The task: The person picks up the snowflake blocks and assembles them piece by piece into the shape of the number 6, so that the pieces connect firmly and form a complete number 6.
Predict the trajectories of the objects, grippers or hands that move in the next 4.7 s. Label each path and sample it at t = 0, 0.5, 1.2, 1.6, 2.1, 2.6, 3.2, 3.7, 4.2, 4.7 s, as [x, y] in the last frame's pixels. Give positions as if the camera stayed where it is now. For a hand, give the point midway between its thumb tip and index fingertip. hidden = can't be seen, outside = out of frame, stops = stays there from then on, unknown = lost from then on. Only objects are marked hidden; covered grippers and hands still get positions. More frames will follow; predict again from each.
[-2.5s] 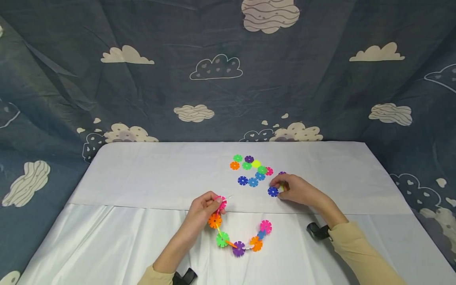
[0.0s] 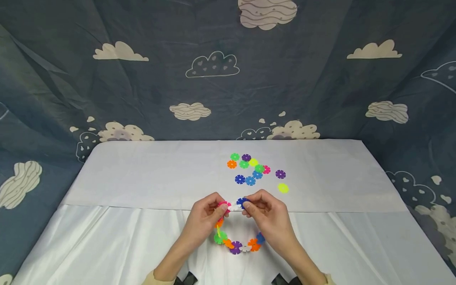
dark blue snowflake block: [242, 203] [237, 199] [222, 200] [220, 200] [221, 201] [220, 201] [221, 201] [226, 204] [228, 206] [228, 207]
yellow snowflake block: [283, 188] [283, 188] [283, 188] [283, 188] [283, 188] [287, 191] [274, 193] [254, 199] [240, 207] [237, 208]
left hand: [235, 207] [234, 199] [228, 200] [226, 199] [227, 201] [225, 200] [227, 200] [233, 203] [234, 206] [235, 208]
right hand: [250, 203] [247, 198] [259, 192] [286, 183] [287, 187] [290, 189] [279, 189] [259, 194] [246, 202] [243, 202]

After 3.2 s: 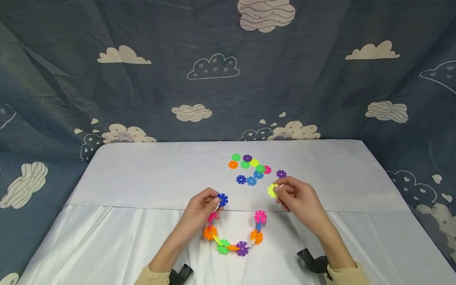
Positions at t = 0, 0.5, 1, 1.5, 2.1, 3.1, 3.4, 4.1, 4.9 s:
yellow snowflake block: [274, 191] [254, 197] [240, 205] [237, 206] [229, 203] [227, 202] [228, 202] [233, 204] [231, 205]
light blue snowflake block: [252, 180] [252, 180] [252, 180] [252, 180] [252, 180] [256, 183] [257, 184] [247, 198] [242, 201]
left hand: [228, 199] [234, 202] [236, 205] [236, 207] [228, 205] [227, 204] [228, 205] stops
right hand: [279, 188] [260, 193] [247, 201] [244, 201] [265, 183] [262, 184] [265, 184] [253, 198] [247, 199]

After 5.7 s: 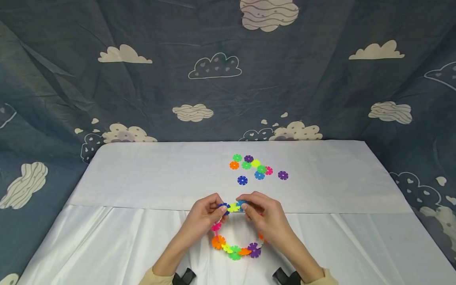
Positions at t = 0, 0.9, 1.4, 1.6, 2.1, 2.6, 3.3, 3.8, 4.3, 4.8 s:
dark blue snowflake block: [224, 208] [214, 224] [213, 224] [212, 224] [213, 223] [213, 223] [214, 221] [217, 221] [214, 225] [208, 222]
yellow snowflake block: [234, 207] [220, 216] [218, 216] [218, 215] [218, 215] [218, 214] [219, 213] [222, 214] [216, 214] [210, 214]
light blue snowflake block: [241, 206] [227, 208] [225, 208] [225, 207] [225, 207] [225, 207] [226, 205] [229, 206] [223, 203] [217, 205]
dark blue snowflake block: [242, 180] [242, 180] [242, 180] [242, 180] [243, 183] [246, 186] [243, 201] [238, 206] [231, 206] [226, 204]
right hand: [246, 203] [249, 197] [254, 180] [251, 177] [249, 183] [251, 186] [250, 196] [243, 201] [239, 201] [249, 192]

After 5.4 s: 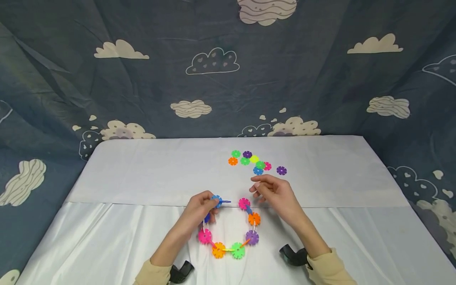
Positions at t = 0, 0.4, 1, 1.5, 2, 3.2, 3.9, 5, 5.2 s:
multicolored snowflake block assembly: [230, 230] [229, 229] [229, 230] [230, 227] [229, 228] [228, 221] [224, 197] [230, 201] [230, 201]
dark blue snowflake block: [207, 219] [207, 219] [208, 220] [208, 217] [209, 219] [209, 214] [200, 199] [207, 204] [209, 206]
yellow snowflake block: hidden hidden hidden hidden [212, 211] hidden [208, 193] [214, 200] [217, 201]
light blue snowflake block: [217, 202] [216, 202] [217, 203] [217, 200] [219, 202] [218, 197] [216, 190] [224, 197] [227, 200]
dark blue snowflake block: [226, 201] [225, 202] [227, 203] [227, 199] [227, 199] [226, 196] [227, 189] [235, 196] [237, 198]
purple snowflake block: [281, 170] [281, 170] [281, 170] [281, 170] [281, 170] [281, 170] [281, 172] [260, 189] [249, 195]
left hand: [225, 202] [224, 204] [226, 204] [226, 202] [226, 204] [226, 197] [226, 191] [234, 197] [238, 200]
right hand: [259, 182] [256, 191] [250, 203] [246, 198] [245, 196] [262, 187] [285, 172] [267, 187] [255, 191]

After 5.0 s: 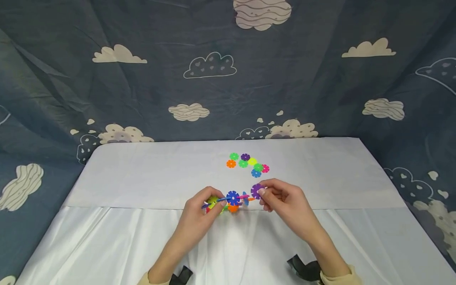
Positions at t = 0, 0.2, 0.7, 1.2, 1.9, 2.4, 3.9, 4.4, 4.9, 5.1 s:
multicolored snowflake block assembly: [228, 203] [228, 204] [228, 207] [229, 203] [228, 204] [228, 203] [228, 210] stops
purple snowflake block: [257, 191] [246, 197] [238, 203] [235, 200] stops
green snowflake block: [258, 167] [258, 167] [258, 167] [258, 167] [258, 167] [259, 166] [245, 190] [243, 191] [238, 195] [238, 194]
left hand: [232, 200] [236, 202] [237, 209] [235, 204] stops
right hand: [265, 189] [252, 192] [243, 201] [253, 190] [267, 164] [263, 166] [254, 190] [250, 191] [246, 197] [245, 195]

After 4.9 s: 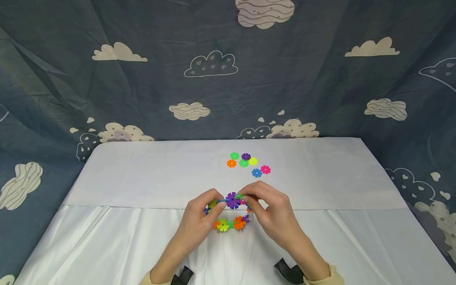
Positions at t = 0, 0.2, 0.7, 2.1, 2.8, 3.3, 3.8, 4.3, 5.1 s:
multicolored snowflake block assembly: [229, 213] [231, 213] [232, 217] [232, 232] [231, 232] [231, 232] [231, 232] [232, 232] [236, 237]
dark blue snowflake block: [207, 211] [207, 211] hidden [208, 234] [208, 234] [207, 234] [207, 233] [208, 232] [211, 236]
yellow snowflake block: [212, 205] [213, 204] hidden [212, 224] [212, 224] [212, 224] [212, 223] [213, 223] [216, 227]
light blue snowflake block: [222, 201] [222, 200] [219, 198] [218, 216] [218, 216] [218, 216] [217, 215] [218, 215] [222, 220]
dark blue snowflake block: [233, 202] [232, 201] [230, 200] [225, 211] [225, 210] [225, 211] [225, 210] [226, 211] [231, 216]
purple snowflake block: [232, 199] [233, 200] [228, 194] hidden [221, 207] [222, 207] [221, 205] [223, 206] [228, 212]
green snowflake block: [239, 196] [239, 195] [235, 187] [224, 196] [224, 196] [223, 196] [223, 195] [224, 196] [231, 201]
pink snowflake block: [266, 169] [266, 169] [266, 169] [266, 169] [266, 169] [268, 170] [272, 173] [262, 187] [240, 193]
right hand: [247, 198] [246, 196] [251, 188] [257, 190] [273, 166] [272, 170] [277, 171] [268, 184] [249, 191]

